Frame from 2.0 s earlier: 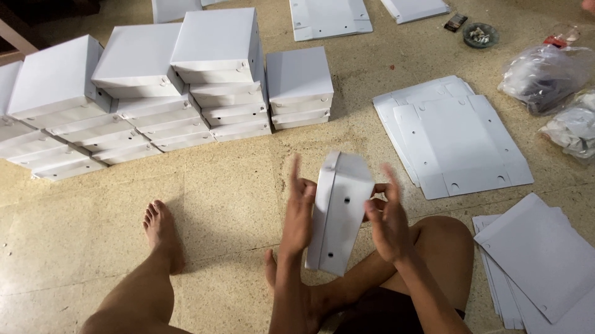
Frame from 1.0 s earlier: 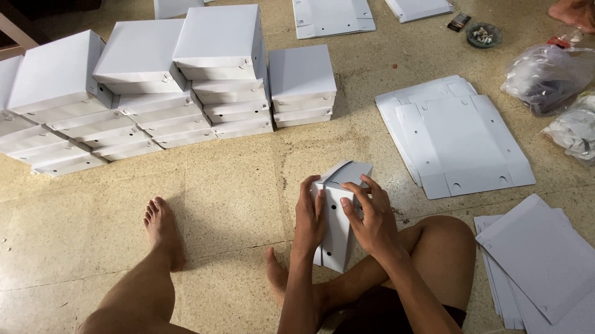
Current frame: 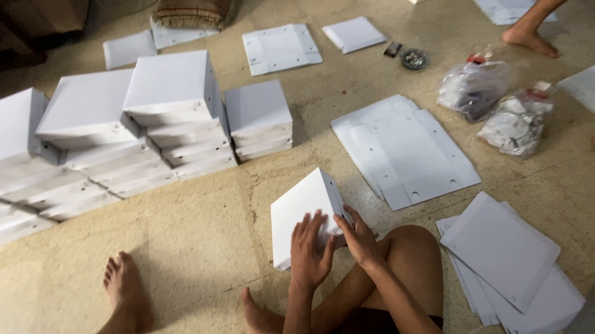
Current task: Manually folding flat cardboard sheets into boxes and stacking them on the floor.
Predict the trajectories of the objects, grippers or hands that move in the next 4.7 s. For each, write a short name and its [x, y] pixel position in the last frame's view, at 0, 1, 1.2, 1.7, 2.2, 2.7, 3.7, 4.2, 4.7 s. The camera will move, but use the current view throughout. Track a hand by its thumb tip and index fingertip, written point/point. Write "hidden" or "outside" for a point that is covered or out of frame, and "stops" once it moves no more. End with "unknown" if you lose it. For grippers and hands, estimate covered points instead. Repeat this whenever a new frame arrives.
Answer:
white lidded cardboard box: [305, 215] [259, 84] [254, 84] [252, 90] stops
cardboard box base blank with holes: [418, 158] [418, 158] [418, 158] [418, 158] [410, 152] [412, 144] [414, 142] [418, 145] [392, 121]
left hand: [331, 236]/[324, 217] [330, 261]/[319, 245] [330, 260]/[317, 244] [327, 269]/[315, 250] [337, 257]/[334, 238] [342, 246]/[341, 234] [344, 242]/[344, 228] [343, 243]/[344, 230] [353, 238]/[336, 222]
right hand: [336, 221]/[342, 208] [294, 86]/[294, 98] [287, 88]/[289, 97] [359, 186]/[376, 173] [371, 183]/[392, 172] [385, 173]/[389, 177] [411, 161]/[416, 145] [402, 159]/[404, 146] [422, 159]/[429, 148]

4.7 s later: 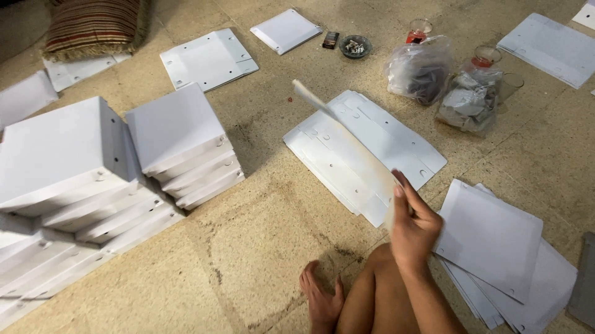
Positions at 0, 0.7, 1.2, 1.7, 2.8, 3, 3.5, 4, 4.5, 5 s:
cardboard box base blank with holes: [351, 148] [346, 262] [342, 280] [329, 299] [244, 316] [218, 324] [204, 319] [210, 313] stops
left hand: [340, 278]/[316, 262] [280, 309]/[281, 304] [271, 307]/[264, 302] outside/[316, 324] [299, 312]/[301, 306] [279, 288]/[282, 289] [265, 286]/[263, 285] [263, 287]/[262, 289] [263, 289]/[264, 289] [275, 293]/[270, 283]
right hand: [398, 191]/[403, 176] [406, 263]/[412, 250] [412, 268]/[416, 252] [384, 284]/[386, 260] [286, 264]/[290, 244] [265, 292]/[276, 275] [280, 286]/[283, 292] [282, 280]/[283, 287] [277, 284]/[282, 287] [277, 288]/[281, 284]

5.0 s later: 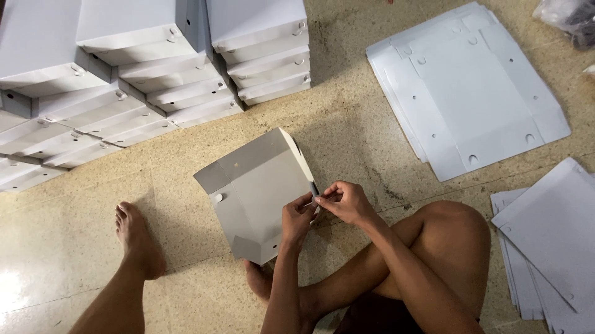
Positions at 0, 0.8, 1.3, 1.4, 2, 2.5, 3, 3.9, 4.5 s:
cardboard box base blank with holes: [256, 195] [275, 209] [283, 217] [283, 217] [281, 216] [282, 216] [283, 216] [300, 193] [286, 203]
left hand: [316, 202]/[312, 193] [323, 157]/[316, 152] [328, 189]/[330, 180] [330, 190]/[331, 181] [320, 184]/[324, 182] [322, 184]/[326, 181] [322, 185]/[326, 181] [344, 233]/[336, 229] [282, 174]/[263, 146]
right hand: [320, 199]/[324, 197] [326, 198]/[329, 177] [340, 180]/[343, 167] [336, 179]/[338, 173] [331, 179]/[333, 172] [330, 181]/[335, 173] [332, 181]/[334, 173] [336, 176]/[345, 162] [324, 178]/[325, 178]

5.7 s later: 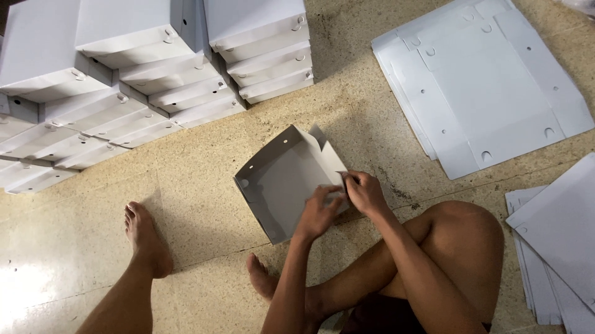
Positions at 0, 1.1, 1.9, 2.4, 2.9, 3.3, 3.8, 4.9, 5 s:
cardboard box base blank with holes: [290, 184] [279, 180] [281, 180] [281, 179] [292, 202] [288, 223] [295, 224] stops
left hand: [346, 196]/[338, 191] [319, 191]/[325, 198] [321, 190]/[325, 192] [324, 197]/[326, 195] [332, 223]/[333, 226] [309, 172]/[306, 171] [322, 187]/[325, 182] stops
right hand: [345, 175]/[343, 184] [333, 190]/[332, 180] [331, 189]/[330, 180] [329, 192]/[334, 177] [333, 182]/[334, 178] [321, 196]/[323, 184] [337, 183]/[337, 187] [334, 182]/[333, 183] [337, 183]/[330, 182]

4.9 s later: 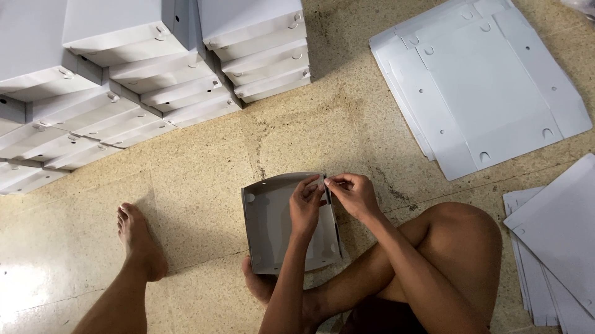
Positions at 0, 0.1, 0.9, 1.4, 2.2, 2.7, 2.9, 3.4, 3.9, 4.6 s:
cardboard box base blank with holes: [291, 224] [291, 224] [274, 171] [281, 155] [287, 159] [273, 172] [279, 190] [283, 154] [271, 156] [283, 163]
left hand: [321, 186]/[319, 177] [320, 187]/[320, 178] [316, 193]/[314, 184] [269, 206]/[268, 195] [284, 203]/[263, 182] [250, 197]/[218, 189] [246, 191]/[211, 189] [282, 203]/[260, 182] [273, 180]/[233, 179] [283, 206]/[259, 183]
right hand: [329, 182]/[329, 182] [332, 183]/[326, 181] [327, 192]/[322, 177] [328, 185]/[329, 181] [323, 190]/[327, 164] [323, 185]/[331, 165] [337, 192]/[340, 147] [323, 186]/[335, 165] [320, 203]/[325, 185] [323, 189]/[330, 177]

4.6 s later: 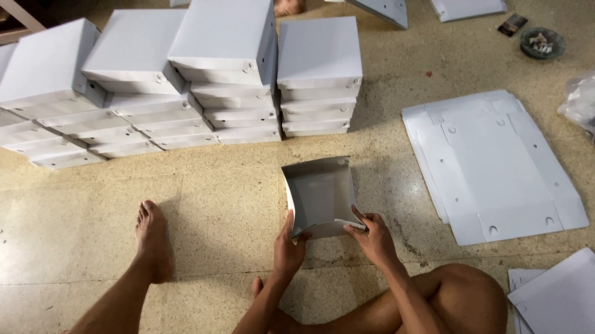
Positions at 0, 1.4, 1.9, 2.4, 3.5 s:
cardboard box base blank with holes: [321, 198] [280, 206] stops
flat cardboard lid sheet: [558, 297] [558, 297] [558, 297] [572, 313] [465, 199]
right hand: [347, 231]/[355, 221] outside outside outside [517, 239]/[511, 239]

